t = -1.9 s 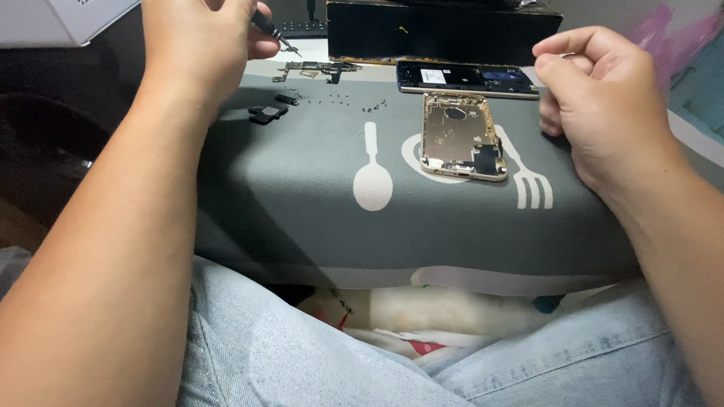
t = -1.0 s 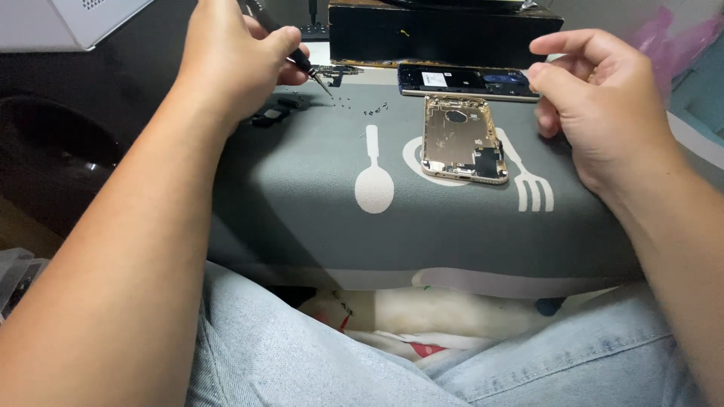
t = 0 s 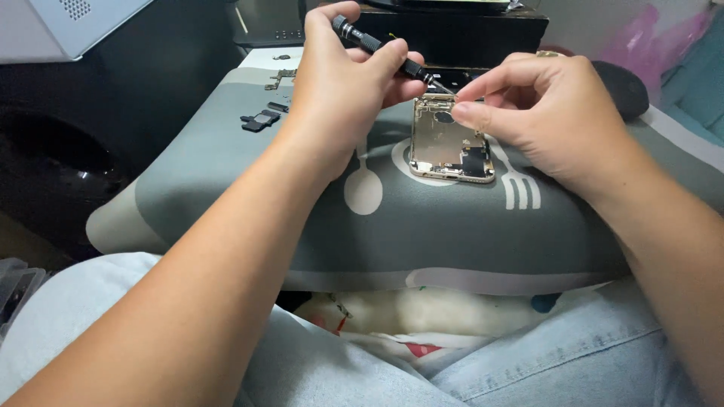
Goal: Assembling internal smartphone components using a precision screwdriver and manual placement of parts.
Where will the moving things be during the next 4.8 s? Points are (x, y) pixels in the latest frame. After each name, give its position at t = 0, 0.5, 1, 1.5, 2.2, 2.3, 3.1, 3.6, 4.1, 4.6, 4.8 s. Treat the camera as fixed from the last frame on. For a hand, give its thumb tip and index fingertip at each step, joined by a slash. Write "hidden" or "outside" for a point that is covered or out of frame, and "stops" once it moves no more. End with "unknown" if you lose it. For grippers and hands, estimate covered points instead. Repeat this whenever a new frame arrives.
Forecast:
black precision screwdriver: (387, 54) (390, 60) (393, 56) (392, 55) (395, 50) (390, 45) (436, 58) (441, 63) (455, 95) (449, 152) (450, 151)
left hand: (397, 43)/(362, 13) (405, 53)/(369, 24) (407, 46)/(372, 17) (410, 46)/(375, 17) (414, 42)/(377, 14) (408, 35)/(372, 8) (457, 50)/outside (459, 65)/outside (504, 40)/(522, 24) (477, 24)/(522, 16) (490, 32)/(498, 39)
right hand: (451, 112)/(455, 104) (451, 113)/(463, 113) (454, 115)/(462, 113) (451, 116)/(462, 114) (449, 121)/(455, 108) (464, 100)/(461, 98) (458, 175)/(460, 173) stops

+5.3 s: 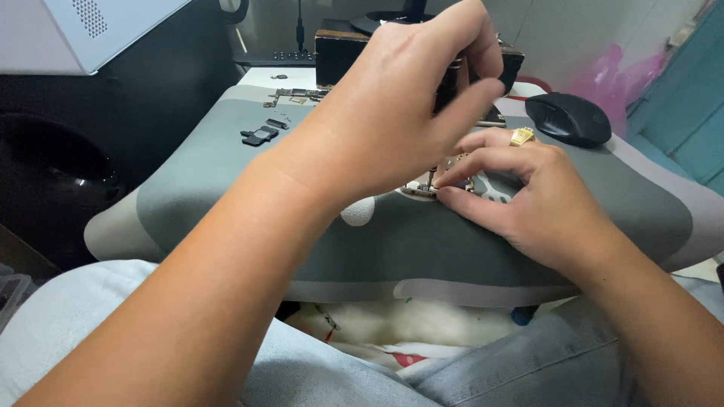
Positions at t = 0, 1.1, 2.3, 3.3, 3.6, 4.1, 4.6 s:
black precision screwdriver: (446, 96) (254, 85) (393, 131) (284, 37) (272, 26) (302, 95) (295, 82)
left hand: (479, 86)/(479, 81) (279, 117)/(253, 120) (409, 178)/(401, 182) (325, 51)/(338, 51) (307, 25)/(331, 25) (304, 19)/(325, 90) (291, 2)/(318, 71)
right hand: (439, 194)/(439, 191) (444, 195)/(453, 174) (454, 169)/(436, 174) (423, 180)/(429, 191) (421, 184)/(423, 188) (430, 170)/(426, 181) (421, 179)/(427, 185)

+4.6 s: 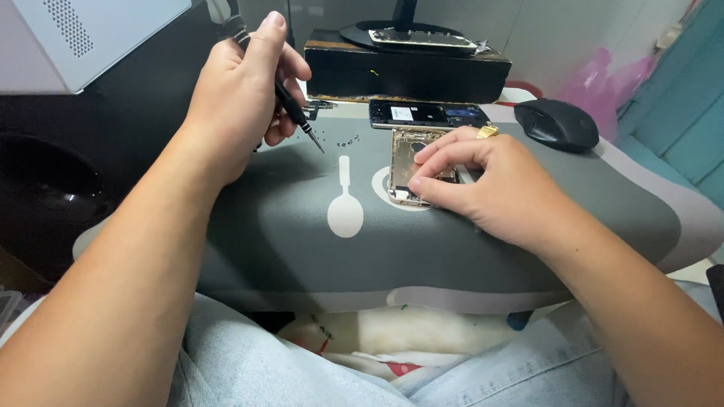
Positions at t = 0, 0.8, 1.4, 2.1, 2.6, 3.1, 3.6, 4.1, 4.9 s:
black precision screwdriver: (282, 95) (214, 50) (268, 77) (273, 84) (309, 71) (375, 98) (380, 102) (381, 102) (384, 92)
left hand: (275, 18)/(305, 84) (237, 51)/(230, 43) (283, 81)/(273, 68) (290, 87)/(282, 75) (329, 75)/(324, 64) (392, 97)/(385, 92) (398, 101)/(390, 97) (400, 102)/(394, 99) (391, 102)/(398, 24)
right hand: (409, 187)/(416, 193) (409, 188)/(412, 189) (457, 141)/(446, 127) (471, 132)/(464, 122) (440, 146)/(438, 132) (429, 160)/(434, 156) (431, 157)/(439, 162) (427, 161)/(438, 163) (417, 186)/(425, 190)

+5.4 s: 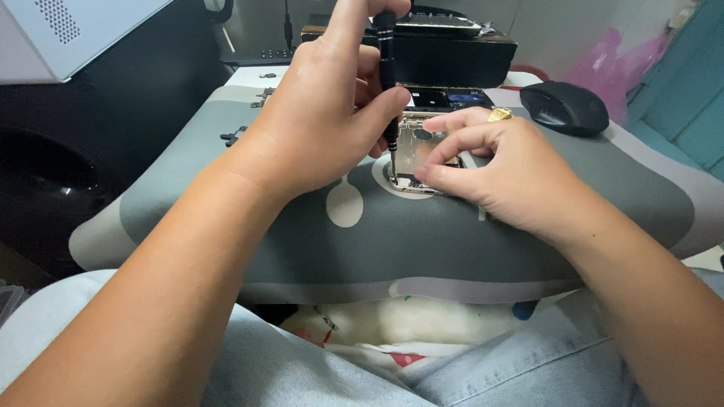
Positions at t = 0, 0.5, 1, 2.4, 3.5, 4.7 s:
black precision screwdriver: (388, 83) (398, 84) (395, 90) (401, 90) (249, 50) (268, 64)
left hand: (391, 96)/(406, 17) (405, 91)/(424, 11) (431, 77)/(421, 16) (416, 62)/(441, 8) (237, 26)/(226, 20) (260, 49)/(251, 11)
right hand: (417, 174)/(426, 177) (416, 173)/(428, 180) (417, 174)/(427, 182) (416, 174)/(426, 179) (418, 174)/(423, 180) (458, 130)/(447, 129)

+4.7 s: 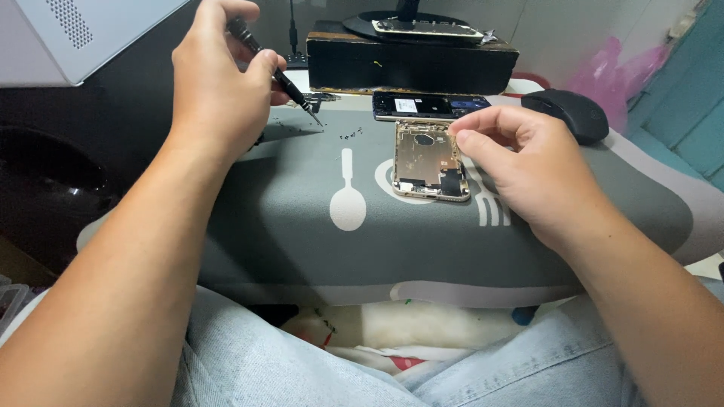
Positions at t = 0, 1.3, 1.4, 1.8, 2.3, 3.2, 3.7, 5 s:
black precision screwdriver: (274, 70) (381, 92) (382, 93) (383, 93) (384, 95) (421, 97) (436, 100) (440, 105)
left hand: (266, 56)/(258, 19) (363, 80)/(360, 48) (365, 81)/(362, 50) (372, 79)/(364, 47) (373, 80)/(366, 48) (425, 79)/(427, 23) (453, 86)/(452, 22) (452, 82)/(467, 29)
right hand: (459, 137)/(448, 136) (433, 149)/(439, 149) (434, 147)/(441, 148) (438, 148)/(441, 153) (438, 151)/(443, 153) (418, 200)/(427, 187) (411, 197)/(429, 195) (414, 196)/(432, 197)

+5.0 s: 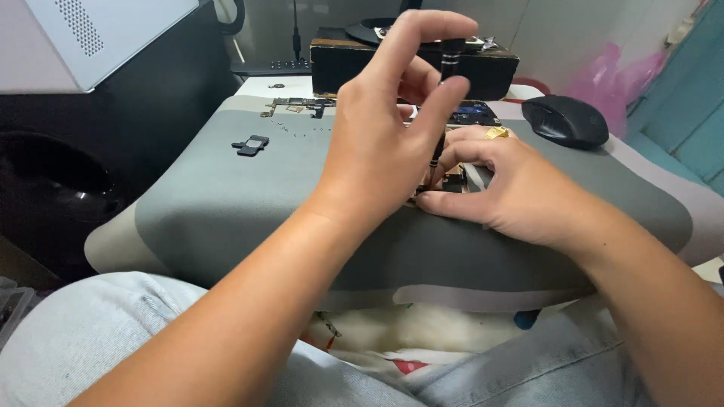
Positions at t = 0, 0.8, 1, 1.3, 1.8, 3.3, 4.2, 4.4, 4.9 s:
black precision screwdriver: (443, 111) (437, 110) (441, 110) (444, 106) hidden (428, 125) (441, 141) (443, 137) (424, 132)
black loudspeaker module: (250, 145) (250, 145) (250, 145) (250, 145) (250, 145) (454, 178) hidden hidden hidden
left hand: (455, 88)/(470, 37) (464, 82)/(459, 38) (444, 83)/(466, 31) (473, 95)/(474, 37) (381, 23)/(385, 35) (453, 153)/(453, 163) (459, 186)/(440, 185) (454, 188)/(425, 153) (455, 189)/(419, 171)
right hand: (417, 200)/(435, 201) (418, 200)/(435, 199) (416, 200)/(437, 199) (420, 201)/(436, 199) (418, 204)/(428, 188) (468, 165)/(463, 157) (462, 173)/(463, 157) (446, 201)/(445, 176) (440, 214)/(456, 192)

